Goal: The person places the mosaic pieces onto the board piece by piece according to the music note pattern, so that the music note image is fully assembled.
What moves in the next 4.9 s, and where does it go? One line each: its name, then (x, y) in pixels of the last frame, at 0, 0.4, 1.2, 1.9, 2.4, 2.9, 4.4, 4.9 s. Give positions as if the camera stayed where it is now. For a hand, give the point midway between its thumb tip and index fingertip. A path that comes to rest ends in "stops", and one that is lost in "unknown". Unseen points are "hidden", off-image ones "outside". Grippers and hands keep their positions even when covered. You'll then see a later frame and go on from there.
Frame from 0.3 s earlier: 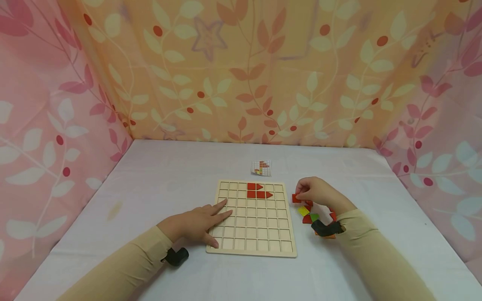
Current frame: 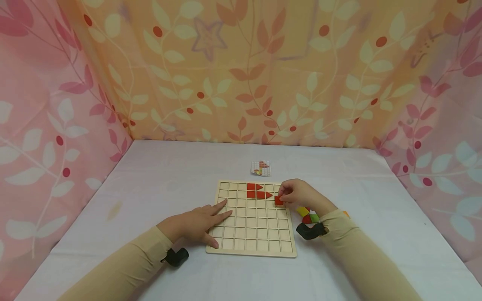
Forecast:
red square tile: (279, 201) (258, 200) (251, 202) stops
red square tile: (335, 216) (335, 216) (335, 216) (335, 216) (335, 216) (335, 216) (336, 217) (325, 210)
right hand: (278, 200) (259, 198) (252, 202) (261, 200) (292, 200) (321, 206) (335, 218) (322, 209)

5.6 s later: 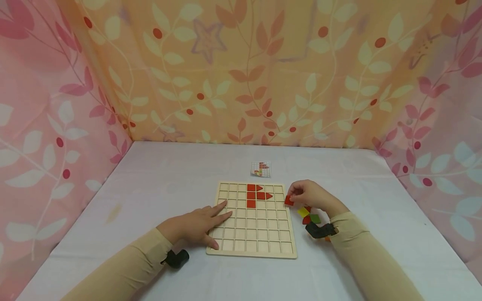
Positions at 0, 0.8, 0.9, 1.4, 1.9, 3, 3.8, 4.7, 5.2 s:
red square tile: (289, 201) (263, 201) stops
red square tile: (336, 228) (336, 228) (336, 228) (336, 228) (336, 228) (336, 228) (336, 228) (330, 224) (312, 207)
right hand: (288, 201) (263, 200) (262, 199) (261, 203) (262, 204) (309, 207) (334, 229) (329, 225) (313, 206)

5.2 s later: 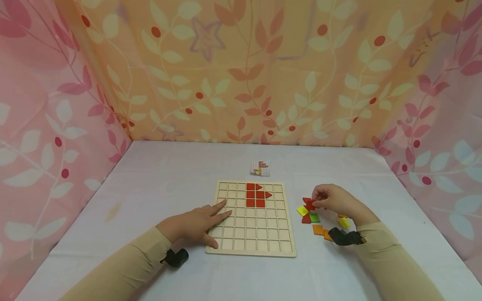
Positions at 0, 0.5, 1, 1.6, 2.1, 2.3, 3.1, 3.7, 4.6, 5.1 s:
red square tile: (311, 206) (287, 194) (271, 201) stops
right hand: (312, 205) (288, 193) (272, 199) (270, 203) (269, 203) (275, 201) (269, 207) (271, 205) (306, 204) (309, 207)

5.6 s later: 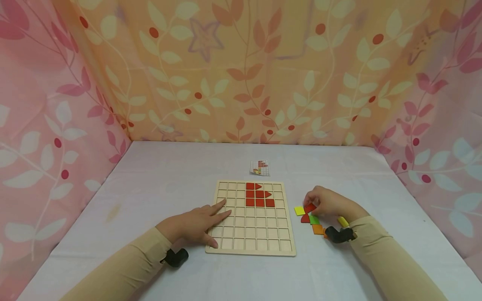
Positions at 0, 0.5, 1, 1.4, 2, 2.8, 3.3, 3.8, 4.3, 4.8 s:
red triangular tile: (308, 209) (307, 213) (305, 211) (305, 209) (295, 204) (279, 203) stops
right hand: (308, 212) (306, 214) (302, 215) (304, 214) (294, 204) (279, 203) (278, 205) (279, 204) (311, 199) (339, 210)

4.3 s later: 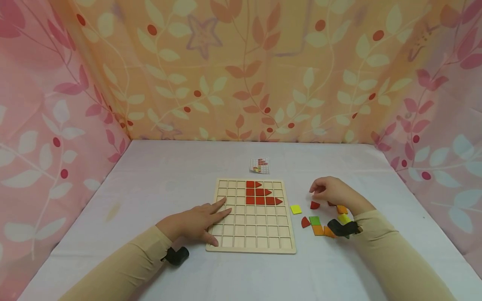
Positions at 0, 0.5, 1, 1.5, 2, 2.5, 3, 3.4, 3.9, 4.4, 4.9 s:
orange square tile: (342, 209) (342, 209) (342, 209) (340, 207) (311, 194) (279, 195) (252, 207) (250, 209) stops
right hand: (311, 197) (339, 208) (344, 214) (341, 207) (312, 193) (279, 195) (253, 205) (250, 208) (250, 209) (269, 199) (298, 207)

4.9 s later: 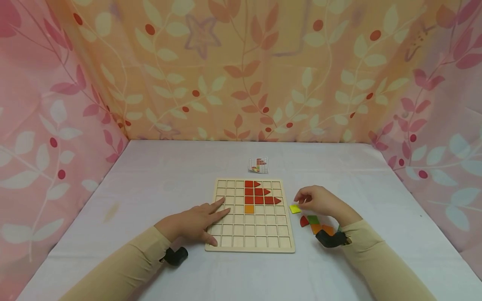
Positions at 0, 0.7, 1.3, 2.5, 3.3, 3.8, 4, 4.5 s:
light green square tile: (313, 220) (313, 220) (303, 214) (248, 216) stops
right hand: (297, 207) (313, 222) (306, 213) (250, 217) (251, 220) (252, 220) (259, 212) (291, 201)

